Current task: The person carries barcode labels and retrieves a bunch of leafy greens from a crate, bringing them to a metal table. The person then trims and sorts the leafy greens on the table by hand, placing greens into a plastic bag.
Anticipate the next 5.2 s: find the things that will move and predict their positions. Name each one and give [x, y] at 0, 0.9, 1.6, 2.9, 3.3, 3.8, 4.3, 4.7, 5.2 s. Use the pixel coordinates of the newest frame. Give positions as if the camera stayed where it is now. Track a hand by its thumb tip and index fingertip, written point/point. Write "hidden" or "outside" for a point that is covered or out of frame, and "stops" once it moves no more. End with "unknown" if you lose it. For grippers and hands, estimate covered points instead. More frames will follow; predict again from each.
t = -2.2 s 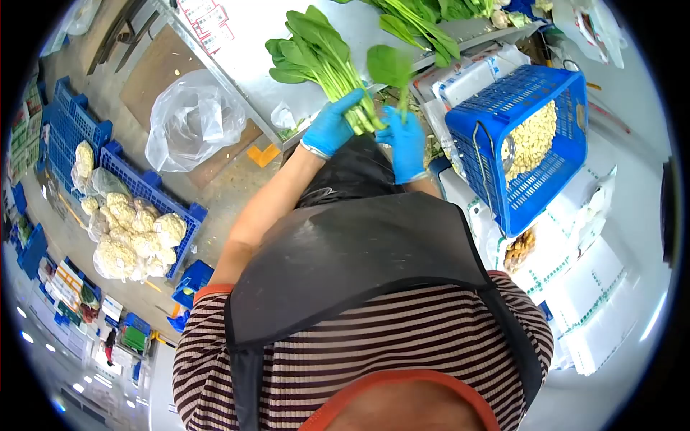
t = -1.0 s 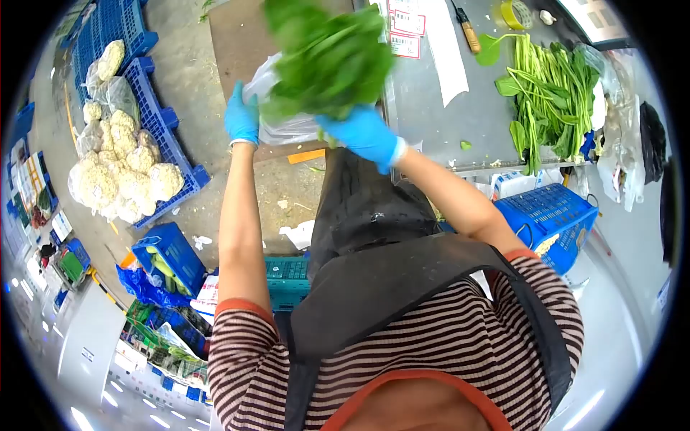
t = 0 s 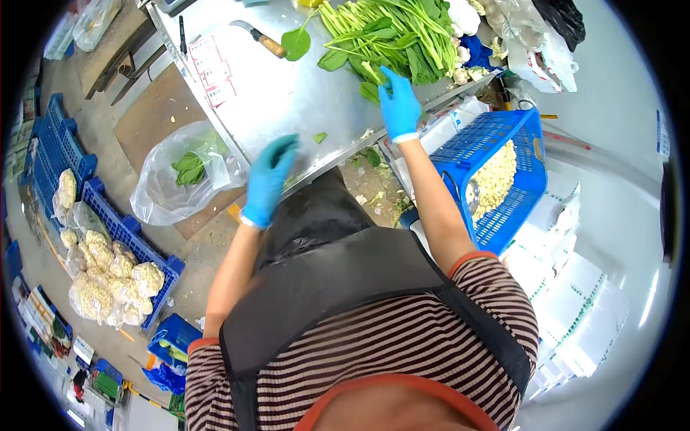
bunch of leafy greens: hidden [334, 124] [322, 124] [328, 105] [354, 109] [362, 103] [337, 101] [345, 105] [345, 102]
left hand: [287, 151]/[291, 139] [336, 154]/[343, 142] [329, 129]/[346, 127] [358, 135]/[360, 127] [371, 128]/[378, 125] [374, 123]/[380, 115] [360, 125]/[368, 117] [373, 124]/[378, 121] [374, 133]/[365, 139]
right hand: [379, 90]/[382, 73] [372, 89]/[362, 73] [370, 119]/[357, 101] [375, 143]/[378, 142] [382, 151]/[376, 151] [452, 61]/[459, 58] [435, 60]/[432, 60] [394, 134]/[390, 131] [452, 86]/[451, 80]

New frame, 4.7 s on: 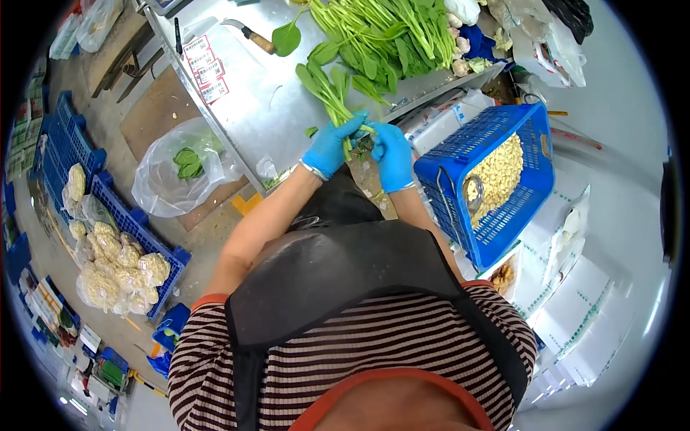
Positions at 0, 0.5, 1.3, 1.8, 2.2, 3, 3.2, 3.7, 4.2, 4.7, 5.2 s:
bunch of leafy greens: [330, 99] [328, 96] [325, 101] [337, 99] [351, 96] [315, 100] [325, 99] [304, 92] [354, 99] [341, 92] [340, 106]
left hand: [357, 117]/[364, 114] [359, 127]/[350, 133] [345, 119]/[353, 117] [361, 130]/[365, 125] [345, 105]/[370, 108] [345, 143]/[349, 130] [347, 141]/[347, 140] [326, 120]/[340, 111] [377, 134]/[380, 130] [361, 126]/[364, 117] [358, 137]/[367, 127]
right hand: [381, 127]/[378, 124] [443, 77]/[443, 70] [397, 129]/[388, 130] [387, 139]/[378, 138] [374, 125]/[358, 138] [441, 20]/[441, 8] outside [391, 52]/[391, 36] [397, 170]/[397, 163] [386, 141]/[380, 130] [371, 151]/[360, 154]

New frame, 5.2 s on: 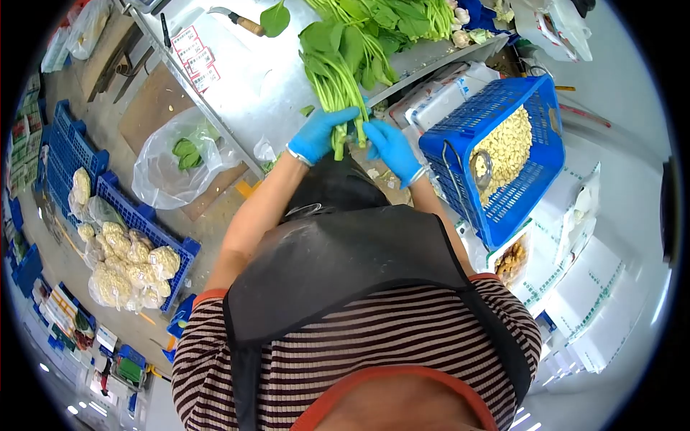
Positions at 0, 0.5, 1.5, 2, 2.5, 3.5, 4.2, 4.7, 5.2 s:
bunch of leafy greens: [333, 81] [316, 76] [146, 184] [193, 160] stops
large pile of leafy greens: [364, 30] [364, 30] [364, 30] [364, 30] [346, 18] [357, 28] [346, 52] [358, 64] [358, 64]
left hand: [354, 111]/[363, 101] [336, 83]/[348, 69] [156, 199]/[144, 200] [140, 203]/[140, 202] [209, 127]/[197, 114] outside [332, 52]/[320, 62] [324, 83]/[332, 90] [324, 101]/[332, 104]
right hand: [368, 126]/[357, 130] [424, 95]/[411, 87] [162, 179]/[154, 174] [187, 131]/[185, 120] [312, 7]/outside [340, 41]/[321, 45] [338, 57]/[336, 52] [426, 54]/[425, 53] [375, 72]/[381, 66]

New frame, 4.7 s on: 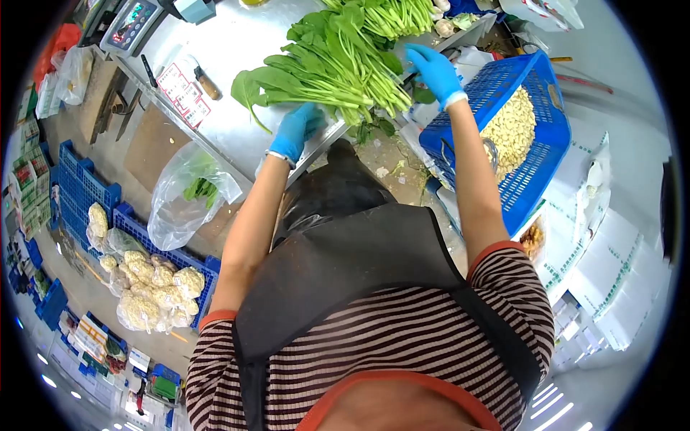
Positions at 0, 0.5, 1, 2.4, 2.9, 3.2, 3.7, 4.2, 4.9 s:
bunch of leafy greens: hidden hidden hidden [288, 134] [257, 154] [275, 138] [296, 127] [284, 129] [262, 130]
left hand: [310, 102]/[319, 107] [312, 120]/[322, 121] [334, 109]/[341, 111] [331, 139]/[337, 129] [284, 171]/[288, 157] [301, 149]/[307, 149] [317, 141]/[321, 143] [304, 141]/[311, 141] [291, 139]/[296, 132]
right hand: [405, 56]/[405, 53] [357, 84]/[362, 76] [375, 101]/[374, 99] [417, 120]/[418, 112] [334, 139]/[341, 121] [319, 152]/[327, 146] [368, 142]/[359, 142] [333, 193]/[333, 189] [406, 96]/[413, 86]

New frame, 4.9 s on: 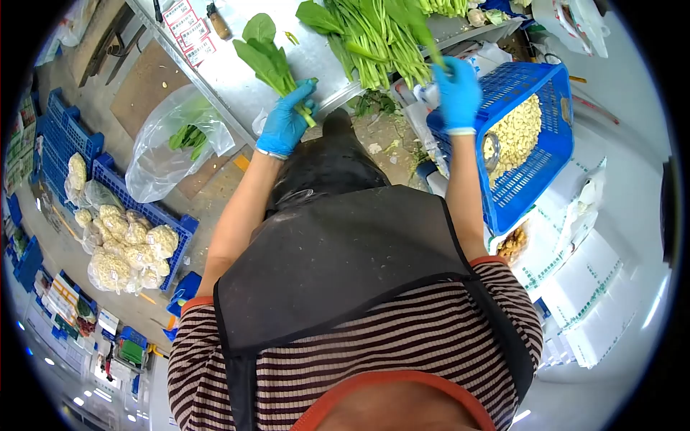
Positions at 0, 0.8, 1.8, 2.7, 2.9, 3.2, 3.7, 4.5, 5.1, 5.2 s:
bunch of leafy greens: [274, 73] [287, 61] [290, 59] [331, 42] [320, 43] [318, 46] [289, 56] [326, 53] [306, 51] [296, 49]
left hand: [305, 88]/[310, 82] [322, 84]/[330, 77] [325, 75]/[335, 71] [359, 64]/[366, 63] [348, 64]/[358, 57] [339, 68]/[352, 65] [312, 75]/[325, 70] [357, 69]/[361, 76] [340, 72]/[341, 68] [334, 71]/[334, 67]
right hand: [437, 68]/[445, 60] [373, 31]/[390, 34] [392, 36]/[391, 40] [393, 75]/[394, 69] [429, 70]/[414, 66] [355, 103]/[358, 99] [400, 83]/[409, 75] [382, 95]/[384, 93] [376, 86]/[376, 84] [376, 87]/[378, 84]

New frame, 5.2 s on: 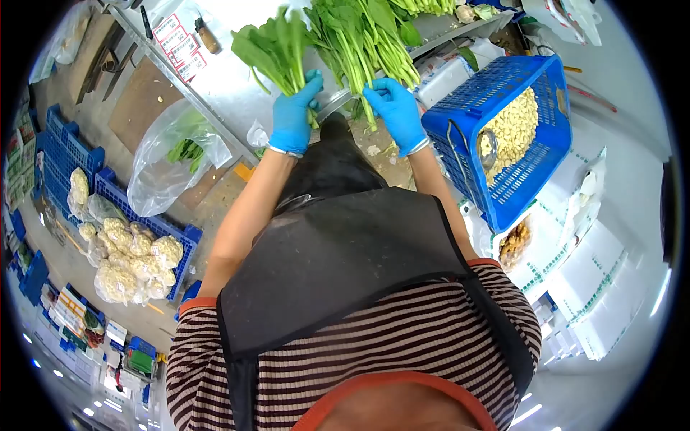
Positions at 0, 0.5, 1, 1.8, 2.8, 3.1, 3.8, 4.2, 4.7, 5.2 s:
bunch of leafy greens: [282, 60] [312, 61] [299, 63] [330, 133] [269, 79] [282, 84] [310, 75] [302, 75] [294, 67] [293, 72]
left hand: [321, 80]/[321, 75] [335, 75]/[343, 75] [325, 92]/[338, 90] [341, 153]/[350, 154] [299, 110]/[304, 94] [310, 107]/[317, 97] [327, 108]/[335, 100] [330, 111]/[329, 105] [322, 94]/[328, 93] [306, 93]/[319, 88]
right hand: [364, 93]/[367, 89] [403, 86]/[393, 79] [345, 116]/[343, 114] [349, 187]/[348, 176] [346, 83]/[359, 75] [360, 98]/[357, 101] [420, 86]/[414, 72] [320, 83]/[325, 79] [337, 78]/[331, 75] [377, 92]/[365, 91]

